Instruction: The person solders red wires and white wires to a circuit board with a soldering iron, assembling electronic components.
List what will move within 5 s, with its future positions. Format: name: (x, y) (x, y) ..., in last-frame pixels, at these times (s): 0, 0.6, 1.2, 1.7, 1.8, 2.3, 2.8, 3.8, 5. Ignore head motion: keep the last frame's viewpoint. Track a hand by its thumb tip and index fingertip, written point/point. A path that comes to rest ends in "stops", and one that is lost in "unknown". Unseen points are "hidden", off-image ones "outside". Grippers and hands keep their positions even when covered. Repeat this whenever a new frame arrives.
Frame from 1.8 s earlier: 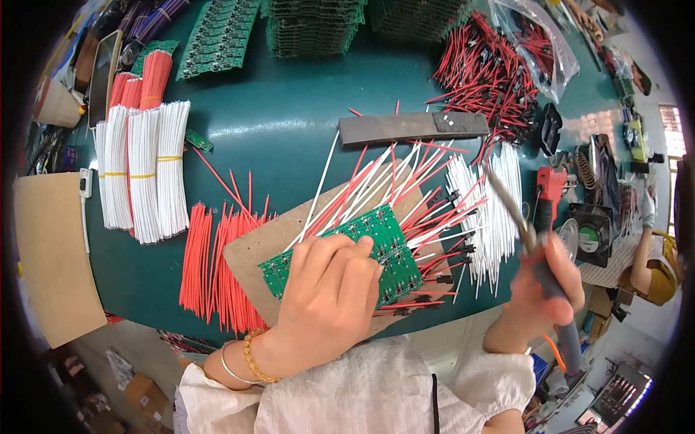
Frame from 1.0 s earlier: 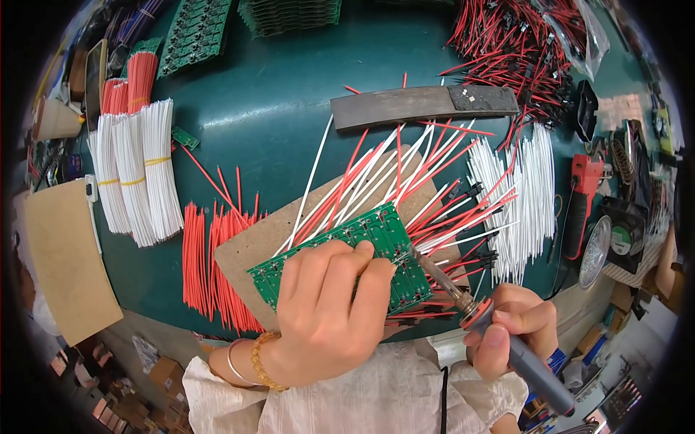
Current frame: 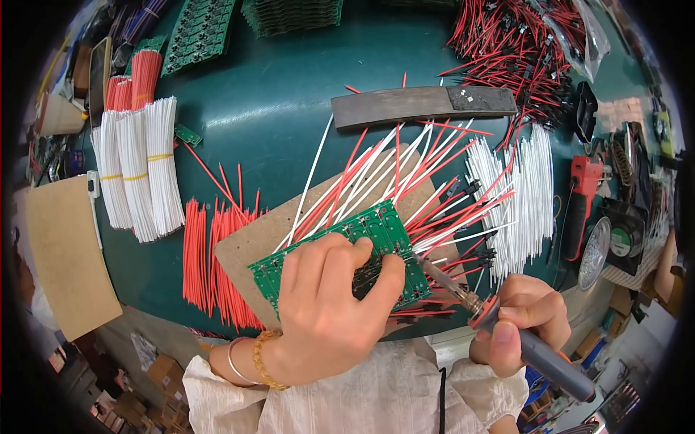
soldering iron: (500, 323) (500, 324) (537, 315) (587, 278) (583, 285) (566, 304) (574, 311) (634, 237) (636, 205)
green circuit board panel with soldered wires: (345, 267) (348, 265) (343, 266) (333, 279) (333, 279) (347, 280) (310, 331) (121, 372) (163, 397)
left hand: (368, 280)/(388, 258) (375, 287)/(393, 264) (357, 310)/(346, 302) (199, 327)/(205, 312) (272, 330)/(247, 293) (342, 325)/(310, 267) (286, 354)/(220, 278) (134, 363)/(118, 362) (276, 325)/(296, 328)
right hand: (505, 330)/(514, 316) (504, 332)/(517, 316) (554, 328)/(554, 315) (569, 313)/(601, 249) (558, 314)/(589, 246) (556, 348)/(582, 283) (580, 316)/(592, 301) (639, 205)/(637, 212) outside

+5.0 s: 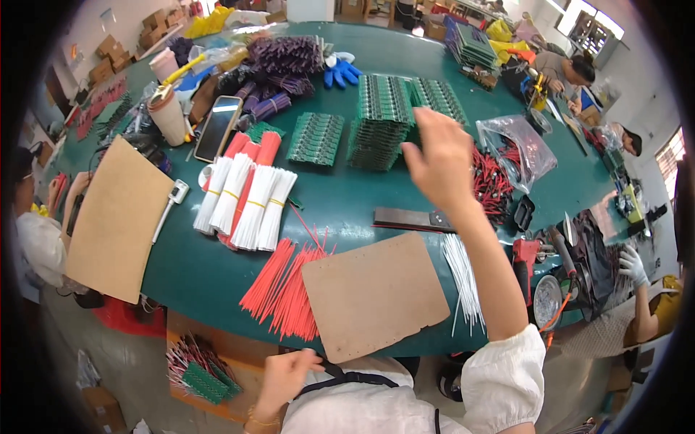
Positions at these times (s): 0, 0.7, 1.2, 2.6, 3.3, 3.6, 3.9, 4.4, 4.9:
brown cardboard sheet: (375, 296) (254, 207) (282, 160) stops
green circuit board panel: (437, 100) (437, 137) (385, 296) stops
bunch of red wires: hidden hidden hidden (276, 270) (275, 278) (267, 276) (241, 262) (202, 269) (345, 286)
bunch of white wires: hidden hidden hidden hidden (471, 263) (475, 267) (506, 260) (486, 286) (441, 269)
left hand: (305, 349)/(316, 360) (205, 263)/(213, 285) (204, 225)/(244, 259) (270, 292)/(249, 274) (258, 295)/(258, 284) (245, 287)/(236, 290) (240, 278)/(238, 276) (222, 279)/(226, 275) (352, 309)/(350, 312)
right hand: (411, 146)/(417, 115) (463, 196)/(465, 177) (397, 341)/(397, 328) (470, 294)/(482, 285) (485, 279)/(490, 283) (493, 282)/(496, 282) (513, 277)/(513, 279) (469, 293)/(465, 292) (428, 286)/(428, 288)

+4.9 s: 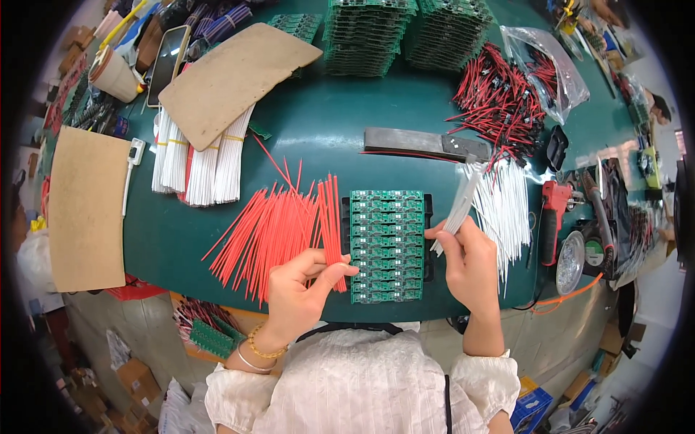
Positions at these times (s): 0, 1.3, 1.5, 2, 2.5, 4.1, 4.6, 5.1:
bunch of red wires: (331, 233) (392, 142) (401, 153) (405, 159) (406, 160) (421, 153) (420, 147) (344, 157)
bunch of white wires: (457, 212) (437, 178) (434, 184) (432, 185) (427, 161) (471, 181) stops
left hand: (340, 265)/(339, 268) (368, 176)/(366, 169) (368, 178)/(367, 170) (373, 180)/(369, 171) (372, 183)/(371, 172) (409, 175)/(402, 170) (401, 178)/(401, 164) (349, 189)/(346, 175)
right hand: (439, 234)/(439, 235) (406, 187)/(409, 181) (405, 187)/(405, 183) (402, 189)/(404, 181) (397, 189)/(399, 172) (432, 189)/(437, 181) stops

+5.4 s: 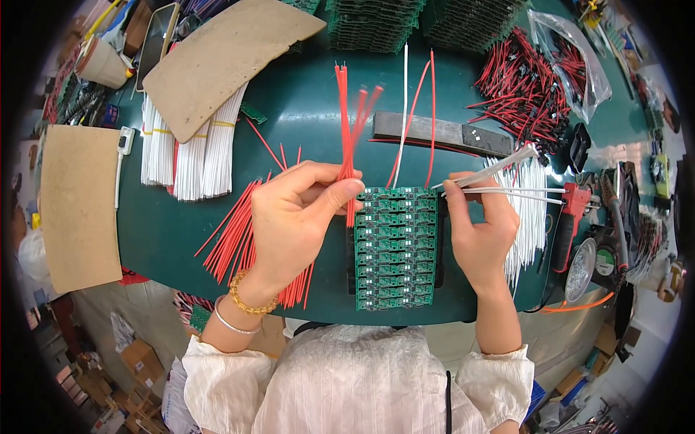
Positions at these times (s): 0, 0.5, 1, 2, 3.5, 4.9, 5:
bunch of red wires: (350, 146) (387, 154) (411, 164) (436, 165) (422, 183) (425, 190) (425, 192)
bunch of white wires: (491, 179) (488, 199) (469, 198) (501, 204) (461, 209) (449, 201) (449, 196)
left hand: (355, 185)/(354, 176) (371, 182)/(370, 173) (377, 186)/(379, 174) (414, 188)/(409, 185) (382, 197)/(382, 186) (380, 203)/(383, 189) (381, 204)/(383, 188)
right hand: (451, 185)/(458, 181) (439, 206)/(441, 197) (415, 202)/(419, 196) (453, 201)/(459, 194) (406, 208)/(415, 204) stops

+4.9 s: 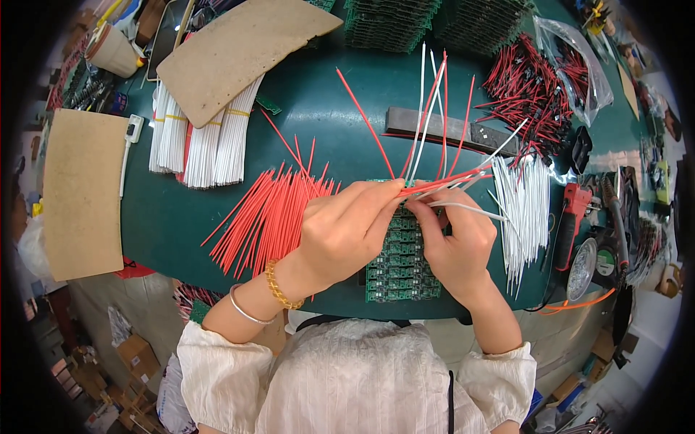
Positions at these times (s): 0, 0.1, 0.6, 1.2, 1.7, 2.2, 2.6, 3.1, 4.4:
bunch of red wires: (437, 183) (437, 185) (410, 168) (454, 162) (473, 215) (445, 189) (426, 173) (430, 188) (444, 185)
bunch of white wires: (458, 195) (459, 190) (449, 172) (518, 207) (504, 217) (499, 209) (486, 214) (460, 209) (443, 165)
left hand: (393, 195)/(397, 180) (394, 196)/(397, 179) (390, 199)/(387, 189) (425, 200)/(429, 184) (429, 199)/(438, 185) (436, 200)/(443, 181) (398, 204)/(396, 191) (402, 212)/(399, 200) (407, 209)/(405, 199)
right hand: (415, 202)/(422, 193) (417, 202)/(424, 196) (416, 198)/(424, 189) (467, 205)/(477, 199) (454, 202)/(467, 194) (454, 201)/(465, 189) (480, 213)/(489, 205) (418, 216)/(426, 213) (414, 212)/(423, 208)

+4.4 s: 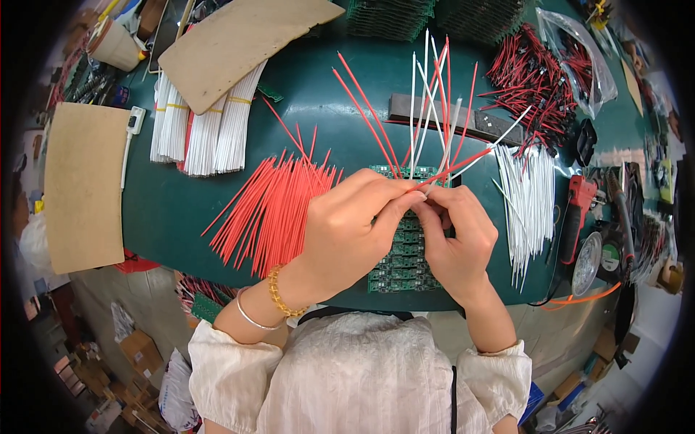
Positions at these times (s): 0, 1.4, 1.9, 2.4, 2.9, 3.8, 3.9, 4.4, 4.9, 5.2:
bunch of red wires: hidden (256, 215) (306, 245) (415, 156) (443, 168) (376, 177) (358, 172) (362, 178) (402, 179) (419, 186)
bunch of white wires: hidden (527, 211) (576, 279) (522, 212) (513, 223) (513, 219) (511, 215) (507, 198) (485, 215) (476, 213)
left hand: (410, 195)/(407, 185) (262, 235)/(254, 239) (320, 240)/(314, 231) (419, 210)/(414, 199) (430, 207)/(423, 199) (389, 216)/(386, 203) (373, 219)/(368, 206) (380, 221)/(374, 211) (395, 215)/(385, 208) (400, 217)/(389, 209)
right hand: (416, 200)/(426, 195) (534, 231)/(541, 238) (548, 255)/(550, 246) (473, 217)/(482, 212) (454, 210)/(462, 204) (454, 208)/(461, 201) (457, 207)/(463, 199) (457, 207)/(465, 201) (422, 220)/(434, 217) (419, 218)/(429, 214)

